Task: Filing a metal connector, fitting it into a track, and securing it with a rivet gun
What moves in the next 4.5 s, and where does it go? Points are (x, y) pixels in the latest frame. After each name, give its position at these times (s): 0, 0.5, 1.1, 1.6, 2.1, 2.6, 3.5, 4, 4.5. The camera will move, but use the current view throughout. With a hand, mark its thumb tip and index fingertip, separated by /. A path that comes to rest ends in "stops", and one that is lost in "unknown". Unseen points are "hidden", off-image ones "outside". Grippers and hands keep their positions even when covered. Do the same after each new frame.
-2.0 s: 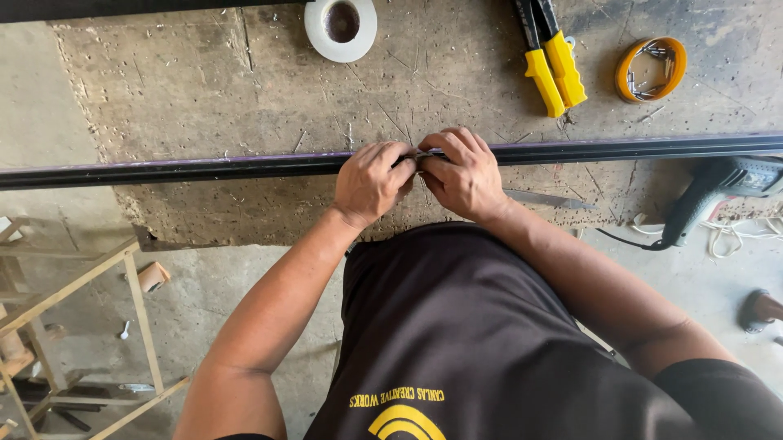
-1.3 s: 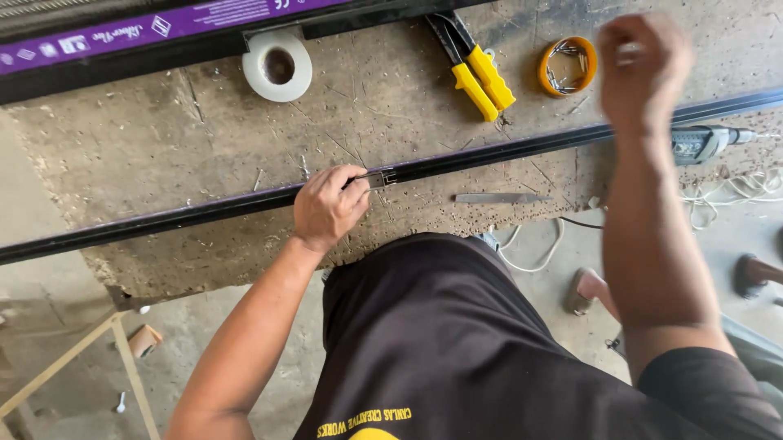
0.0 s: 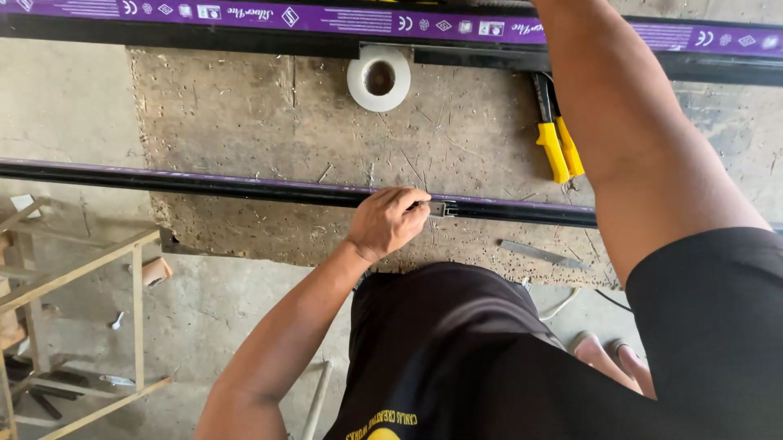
corded electric drill: (744, 276) (744, 276) (744, 276) (720, 271) (684, 295) (607, 346) (439, 284) (437, 277) (435, 268)

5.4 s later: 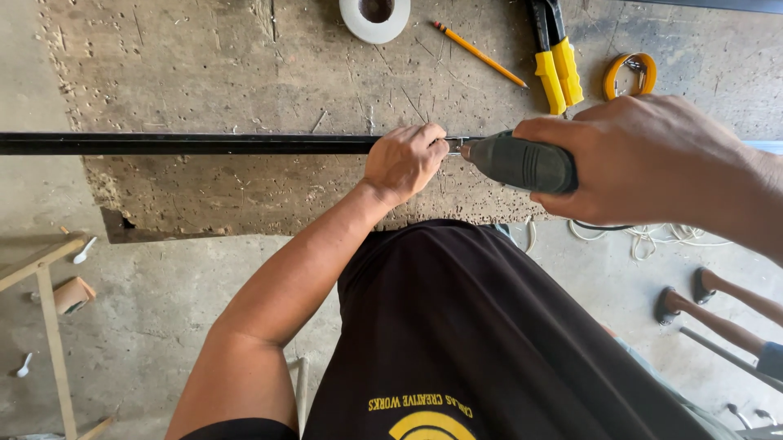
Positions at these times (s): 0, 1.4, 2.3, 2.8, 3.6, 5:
corded electric drill: (524, 163) (523, 167) (737, 130) outside (711, 64) (735, 83)
short black track offcut: hidden hidden hidden hidden (425, 150) (367, 89)
left hand: (439, 141)/(436, 150) (440, 142)/(438, 146) (437, 144)/(436, 150) (448, 154)/(451, 157) (440, 149)/(454, 141) (462, 164)/(438, 180)
right hand: (539, 195)/(526, 149) (537, 197)/(518, 150) (707, 197)/(703, 85) (780, 114)/outside (677, 61)/(729, 52) (633, 72)/(629, 68)

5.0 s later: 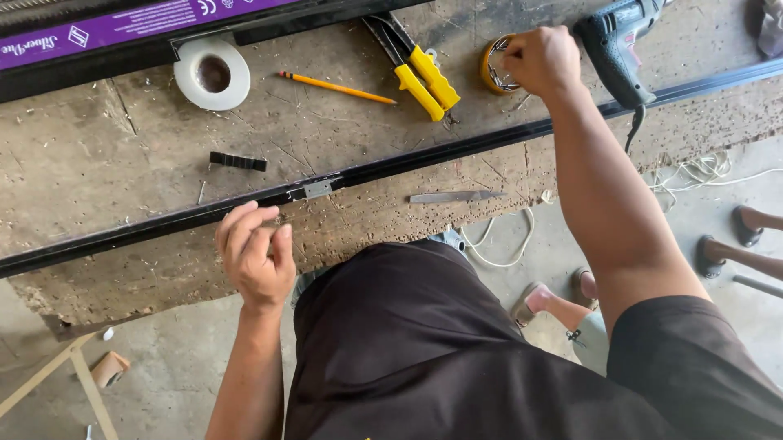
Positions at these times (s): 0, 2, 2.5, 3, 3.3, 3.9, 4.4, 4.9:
yellow-handled rivet gun: (414, 67) outside (544, 288) (450, 300) (437, 291) (351, 243) (391, 232) (378, 226)
silver blind rivet: hidden (208, 221) (260, 201) (309, 308) (260, 320) hidden hidden hidden
left hand: (283, 224)/(280, 239) (209, 228)/(209, 212) (253, 201)/(257, 188) (285, 296)/(305, 274) (234, 319)/(260, 286) (261, 173)/(287, 159) (316, 197)/(308, 180) (312, 183)/(311, 182)
right hand: (510, 58)/(506, 54) (587, 39)/(591, 39) (555, 328)/(551, 316) (420, 340)/(425, 321) (414, 332)/(422, 330) (351, 300)/(369, 237) (361, 263)/(373, 253) (354, 253)/(367, 245)

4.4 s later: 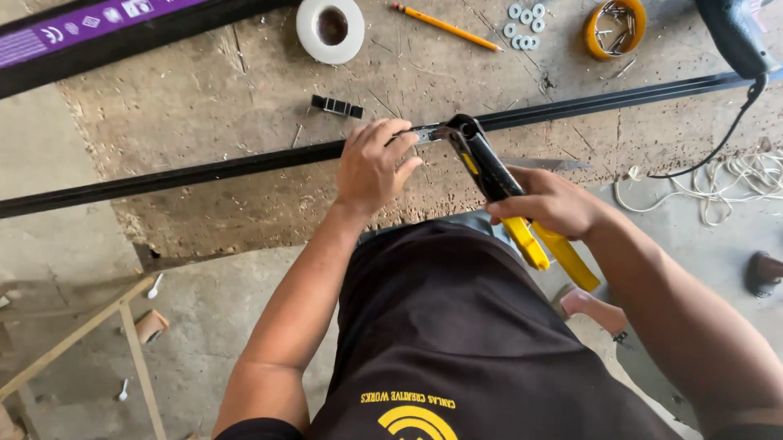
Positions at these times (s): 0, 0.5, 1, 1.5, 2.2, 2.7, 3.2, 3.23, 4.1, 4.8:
yellow-handled rivet gun: (504, 189) (487, 183) (485, 182) (525, 150) (525, 176) (491, 182) (487, 179) (488, 179) (489, 175) (480, 172)
small metal connector plate: (423, 134) (422, 136) (423, 137) (374, 99) (415, 147) (422, 137) stops
left hand: (416, 157)/(413, 138) (411, 143)/(413, 142) (411, 142)/(415, 142) (365, 114)/(370, 108) (406, 153)/(410, 149) (415, 143)/(413, 142) stops
right hand: (483, 213)/(486, 208) (474, 204)/(478, 201) (469, 204)/(477, 200) (502, 199)/(490, 146) (502, 210)/(497, 180) (479, 201)/(480, 186) (476, 198)/(479, 186) (477, 198)/(479, 186) (472, 192)/(482, 176) (454, 193)/(486, 185)

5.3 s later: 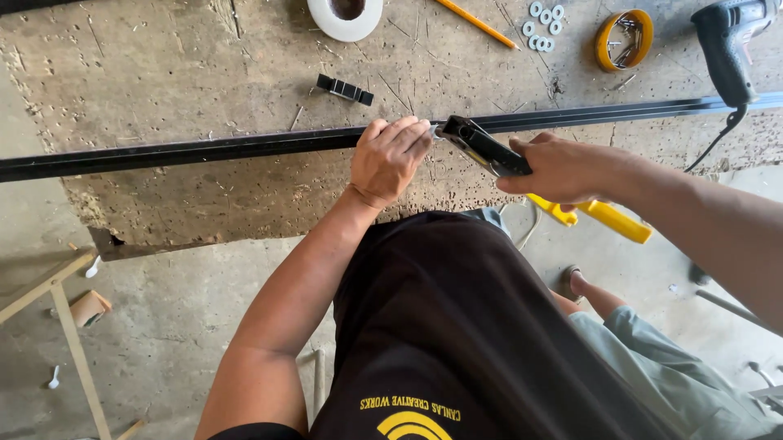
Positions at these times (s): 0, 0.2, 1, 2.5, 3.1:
yellow-handled rivet gun: (516, 167) (516, 168) (501, 171) (517, 159) (494, 161)
right hand: (495, 185)/(514, 151) (498, 183)/(524, 142) (472, 182)/(505, 183) (497, 182)/(520, 158) (469, 190)/(493, 177)

